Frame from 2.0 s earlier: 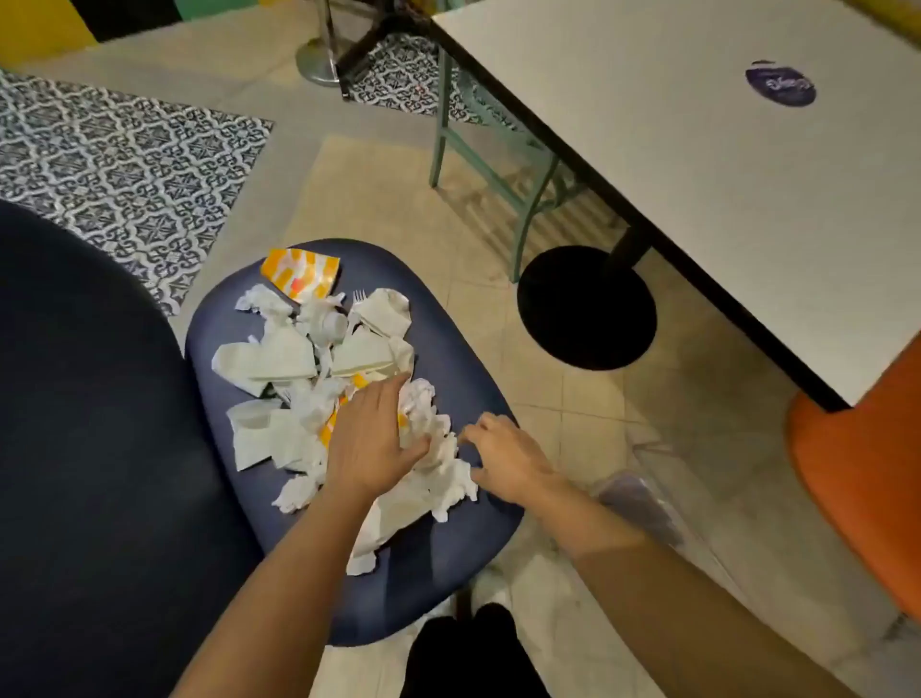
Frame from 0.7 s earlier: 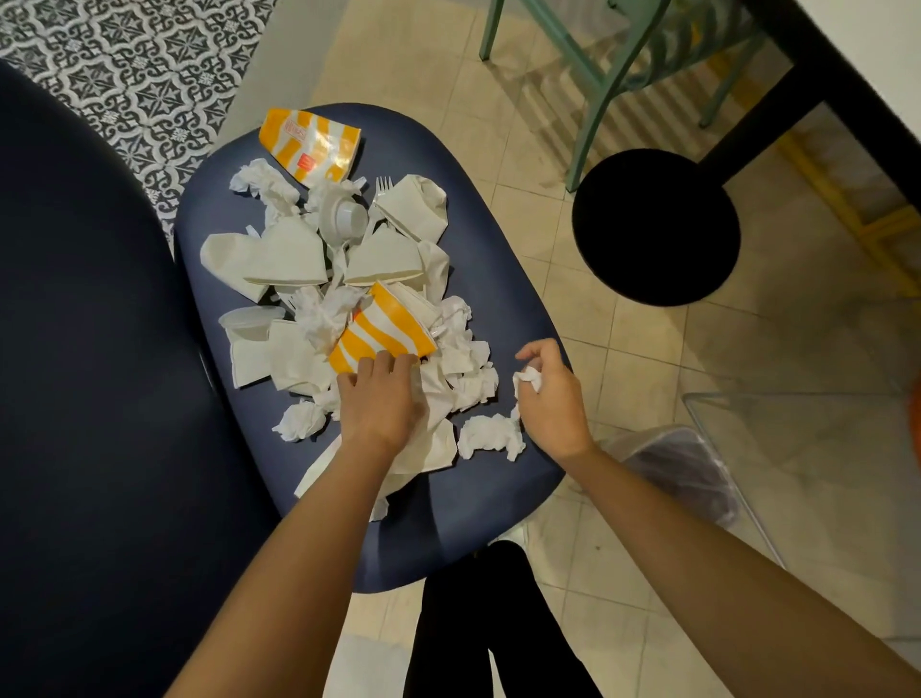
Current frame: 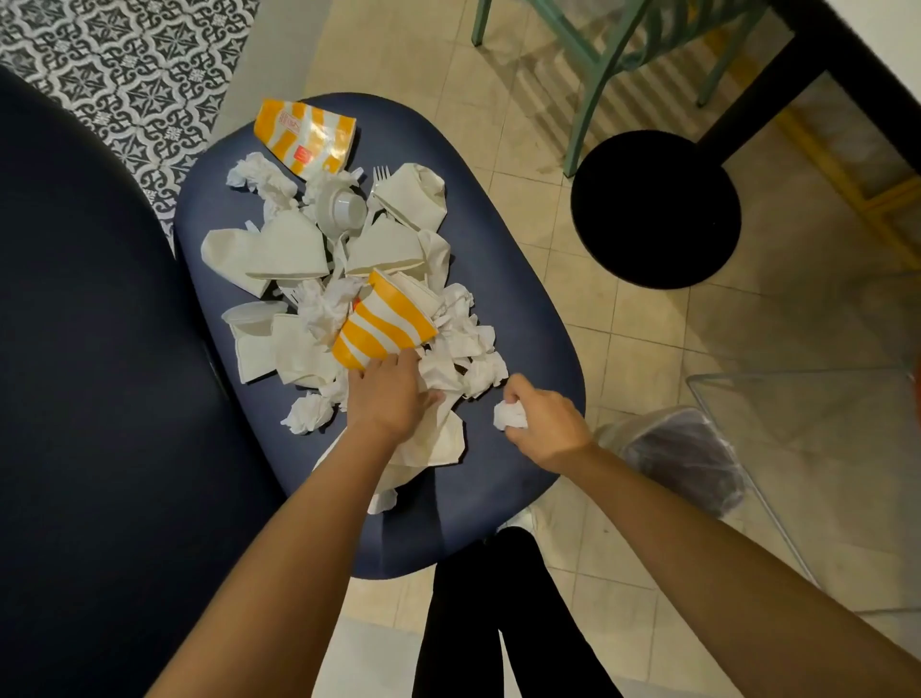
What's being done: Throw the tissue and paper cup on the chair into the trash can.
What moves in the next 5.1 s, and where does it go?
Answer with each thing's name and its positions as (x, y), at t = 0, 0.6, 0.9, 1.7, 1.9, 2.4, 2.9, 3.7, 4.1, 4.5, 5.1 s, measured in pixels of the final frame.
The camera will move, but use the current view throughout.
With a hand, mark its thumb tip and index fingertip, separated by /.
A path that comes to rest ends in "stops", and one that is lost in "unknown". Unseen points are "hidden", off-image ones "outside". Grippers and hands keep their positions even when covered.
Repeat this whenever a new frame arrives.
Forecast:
crumpled white tissue: (509, 416) (627, 404) (726, 439) (711, 478) (687, 477) (672, 473) hidden hidden hidden hidden hidden
crushed white paper cup: (436, 386) (541, 395) (634, 430) (688, 463) (669, 457) hidden hidden hidden hidden hidden hidden
crumpled white tissue: (485, 373) (485, 373) (485, 373) (485, 373) (485, 373) (485, 373) (485, 373) (485, 373) (478, 376) (486, 382) (496, 391)
left hand: (441, 381)/(410, 363) (543, 393)/(518, 359) (633, 431)/(613, 392) (680, 487)/(678, 438) (666, 472)/(660, 437) (664, 472)/(662, 439) (697, 459)/(689, 424) (525, 406)/(499, 369) (462, 383)/(436, 347) (457, 385)/(433, 348) (430, 407)/(405, 367)
right hand: (506, 421)/(507, 399) (597, 398)/(611, 395) (713, 446)/(708, 424) (701, 487)/(722, 461) (676, 487)/(699, 463) (662, 479)/(681, 461) (684, 472)/(696, 446) (547, 412)/(544, 372) (471, 388)/(475, 358) (484, 396)/(496, 389) (490, 400)/(482, 372)

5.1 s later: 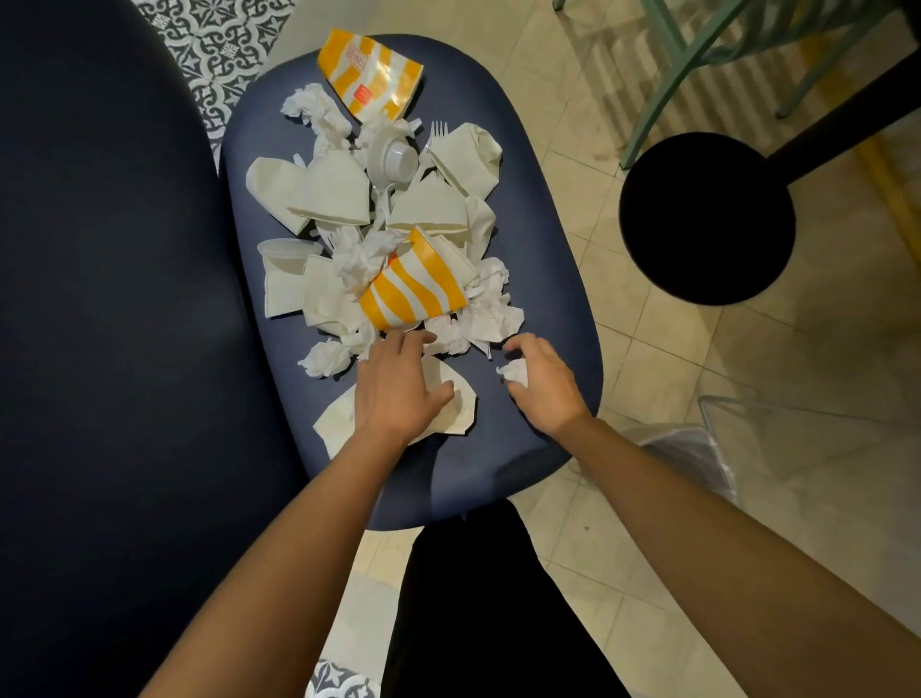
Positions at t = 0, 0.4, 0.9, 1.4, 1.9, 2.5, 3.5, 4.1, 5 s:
crumpled white tissue: (514, 373) (504, 379) (491, 386) (515, 374) (602, 374) (730, 479) (706, 499) (659, 480) hidden
flattened white paper cup: (453, 400) (437, 387) (447, 394) (473, 380) (552, 363) (682, 459) (683, 496) hidden hidden
flattened white paper cup: (380, 403) (380, 403) (397, 407) (411, 399) (469, 372) (594, 423) (656, 484) hidden hidden
left hand: (448, 376)/(430, 332) (409, 383)/(384, 345) (398, 413)/(366, 369) (409, 398)/(389, 354) (464, 365)/(449, 340) (599, 425)/(592, 397) (661, 488)/(650, 462) (648, 476)/(650, 455) (662, 500)/(659, 460)
right hand: (507, 380)/(505, 351) (420, 402)/(458, 357) (467, 403)/(479, 388) (487, 368)/(497, 379) (579, 360)/(579, 367) (720, 465)/(712, 466) (696, 503)/(708, 490) (649, 486)/(659, 476) (686, 483)/(691, 455)

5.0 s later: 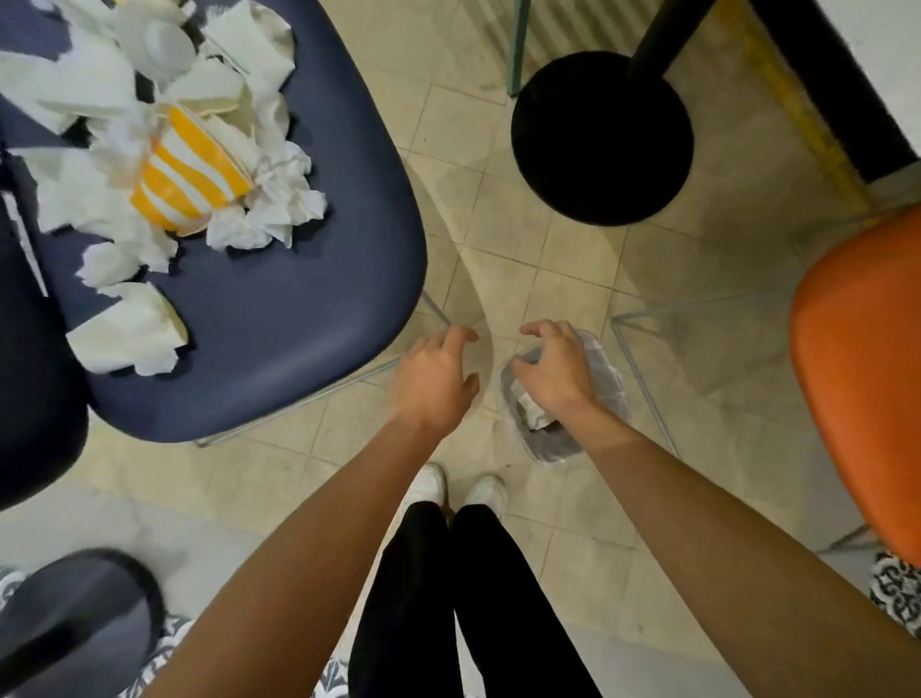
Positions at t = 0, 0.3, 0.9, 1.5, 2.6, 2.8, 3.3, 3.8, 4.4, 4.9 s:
flattened white paper cup: (125, 331) (125, 331) (167, 315) (165, 339) (271, 348) (277, 348) (267, 307) (282, 336) (307, 338) (461, 370)
crumpled white tissue: (108, 263) (108, 263) (108, 263) (108, 263) (103, 266) (127, 277) (95, 299) (96, 287) (186, 256) (349, 273)
crumpled white tissue: (154, 249) (154, 249) (154, 249) (154, 249) (154, 249) (154, 249) (143, 255) (179, 295) (237, 263) (436, 288)
left hand: (474, 370)/(470, 329) (364, 340)/(349, 304) (132, 303)/(94, 269) (127, 318)/(135, 316) (90, 261)/(57, 248) (108, 272)/(88, 265) (77, 281)/(65, 299) (77, 272)/(60, 285) (160, 238)/(174, 241) (347, 256)/(348, 257)
right hand: (513, 356)/(522, 328) (431, 330)/(439, 294) (223, 311)/(234, 279) (185, 307)/(193, 289) (151, 356)/(140, 297) (155, 344)/(150, 298) (138, 287)/(116, 217) (156, 312)/(158, 276) (174, 300)/(218, 245) (377, 326)/(431, 271)

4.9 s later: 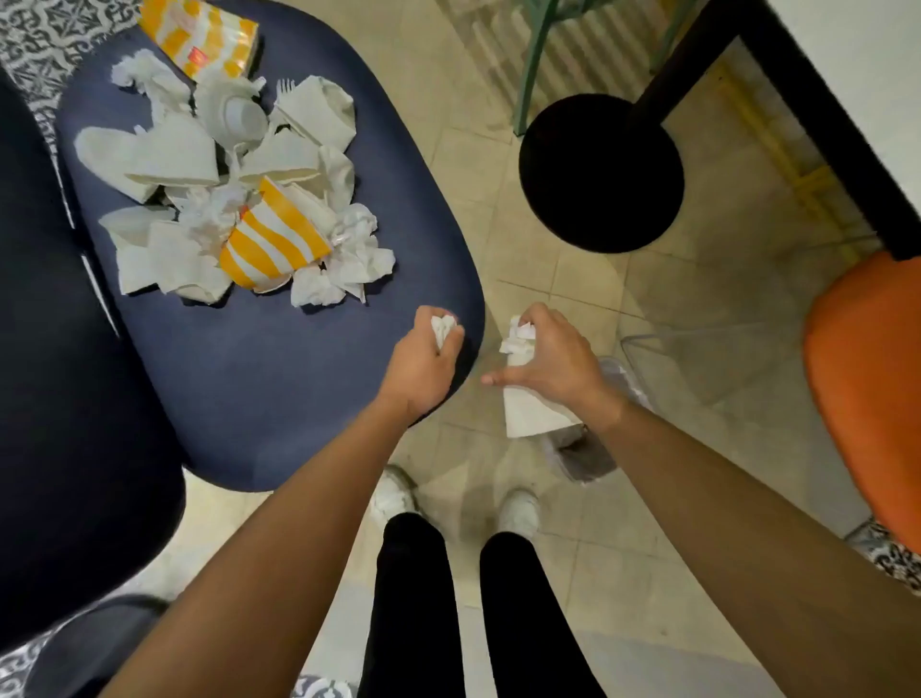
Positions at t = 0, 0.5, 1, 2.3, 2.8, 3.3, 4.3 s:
flattened white paper cup: (534, 410) (625, 439) (608, 444) hidden hidden hidden hidden
crumpled white tissue: (443, 330) (554, 378) (591, 404) hidden hidden hidden hidden
crumpled white tissue: (518, 341) (613, 383) (602, 404) hidden hidden hidden hidden
crumpled white tissue: (315, 288) (315, 288) (315, 288) (315, 288) (315, 288) (315, 288) (336, 290)
crumpled white tissue: (364, 262) (364, 262) (364, 262) (364, 262) (364, 262) (364, 262) (390, 268)
left hand: (456, 321)/(450, 319) (567, 381)/(558, 371) (592, 414)/(582, 399) (607, 404)/(594, 368) (538, 379)/(512, 336) (408, 306)/(382, 277) (344, 296)/(323, 268)
right hand: (479, 379)/(519, 328) (594, 409)/(613, 373) (591, 420)/(599, 395) (598, 420)/(600, 392) (549, 372)/(546, 337) (436, 311)/(435, 271) (397, 290)/(403, 277)

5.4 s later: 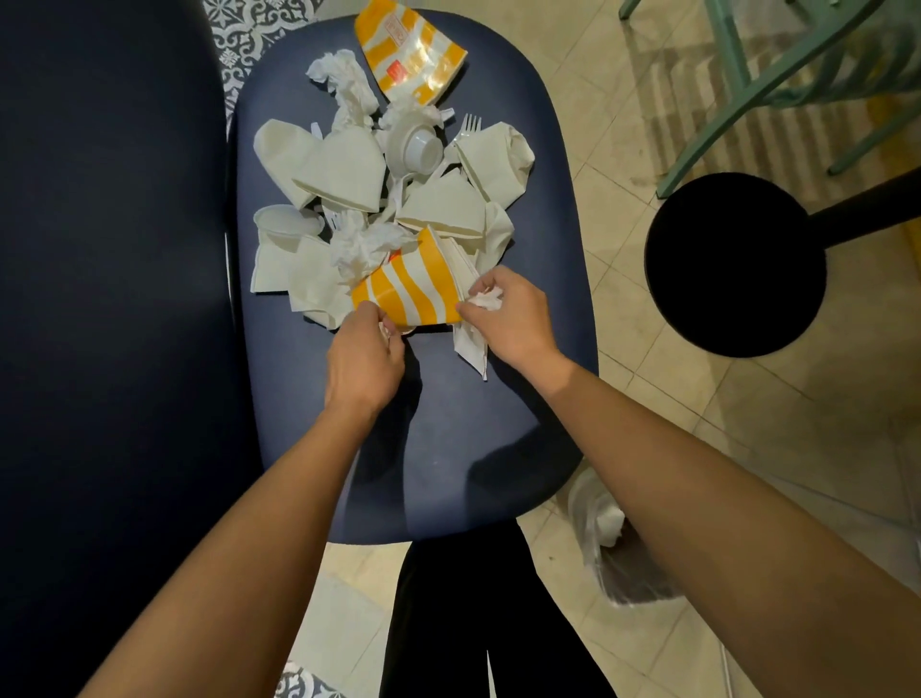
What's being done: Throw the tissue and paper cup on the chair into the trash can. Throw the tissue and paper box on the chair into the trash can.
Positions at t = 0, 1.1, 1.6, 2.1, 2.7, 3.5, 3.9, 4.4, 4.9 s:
crumpled white tissue: (387, 331) (436, 340) (592, 419) (671, 511) hidden hidden hidden hidden hidden
crumpled white tissue: (486, 298) (556, 313) (719, 438) (764, 556) (686, 548) hidden hidden hidden hidden
yellow-striped paper cup: (412, 285) (500, 330) (639, 426) (697, 530) (656, 532) (629, 515) (613, 512) stops
left hand: (390, 326)/(385, 328) (477, 334)/(448, 310) (639, 428)/(621, 405) (692, 516)/(687, 515) (639, 550)/(644, 516) (631, 523)/(645, 496) (653, 553)/(660, 517) (633, 530)/(618, 473) (519, 439)/(473, 388)
right hand: (458, 304)/(470, 292) (524, 295)/(538, 310) (692, 416)/(707, 438) (748, 541)/(757, 541) (677, 538)/(688, 529) (643, 524)/(652, 514) (660, 549)/(669, 535) (659, 515)/(666, 485) (571, 436)/(582, 402)

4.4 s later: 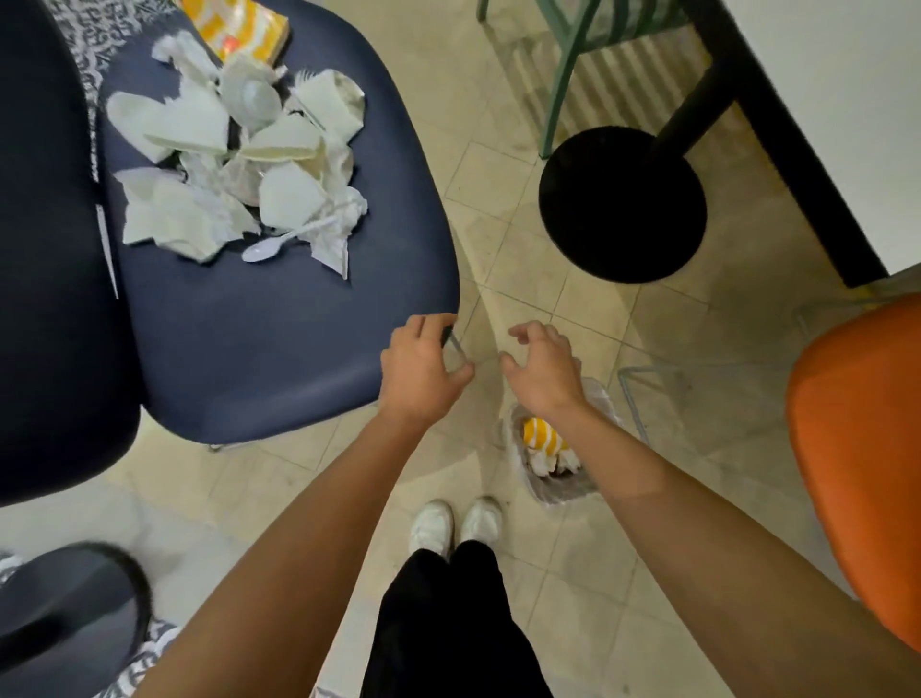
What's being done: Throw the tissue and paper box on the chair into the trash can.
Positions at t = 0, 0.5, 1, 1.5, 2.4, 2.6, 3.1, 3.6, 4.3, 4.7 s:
white plastic spoon: (285, 239) (285, 239) (285, 239) (294, 247) (254, 228) (254, 213) (281, 200) (294, 201) (294, 216) (324, 237)
crumpled white tissue: (335, 230) (335, 230) (335, 230) (335, 230) (337, 251) (353, 232) (371, 216) (374, 220) (365, 206) (404, 222)
flattened white paper cup: (291, 197) (291, 197) (291, 197) (291, 197) (291, 197) (291, 197) (296, 191) (312, 196) (316, 207) (354, 236)
left hand: (470, 357)/(451, 314) (348, 292)/(301, 259) (285, 249)/(264, 227) (279, 252)/(276, 243) (242, 234)/(255, 243) (248, 218)/(253, 225) (300, 198)/(258, 182) (324, 209)/(269, 200) (307, 205)/(291, 203) (331, 213)/(329, 235)
right hand: (503, 351)/(510, 329) (402, 290)/(414, 265) (325, 240)/(340, 220) (319, 234)/(346, 204) (336, 244)/(350, 247) (359, 231)/(362, 237) (342, 222)/(368, 215) (366, 229)/(372, 215) (322, 197)/(351, 197) (373, 198)/(385, 215)

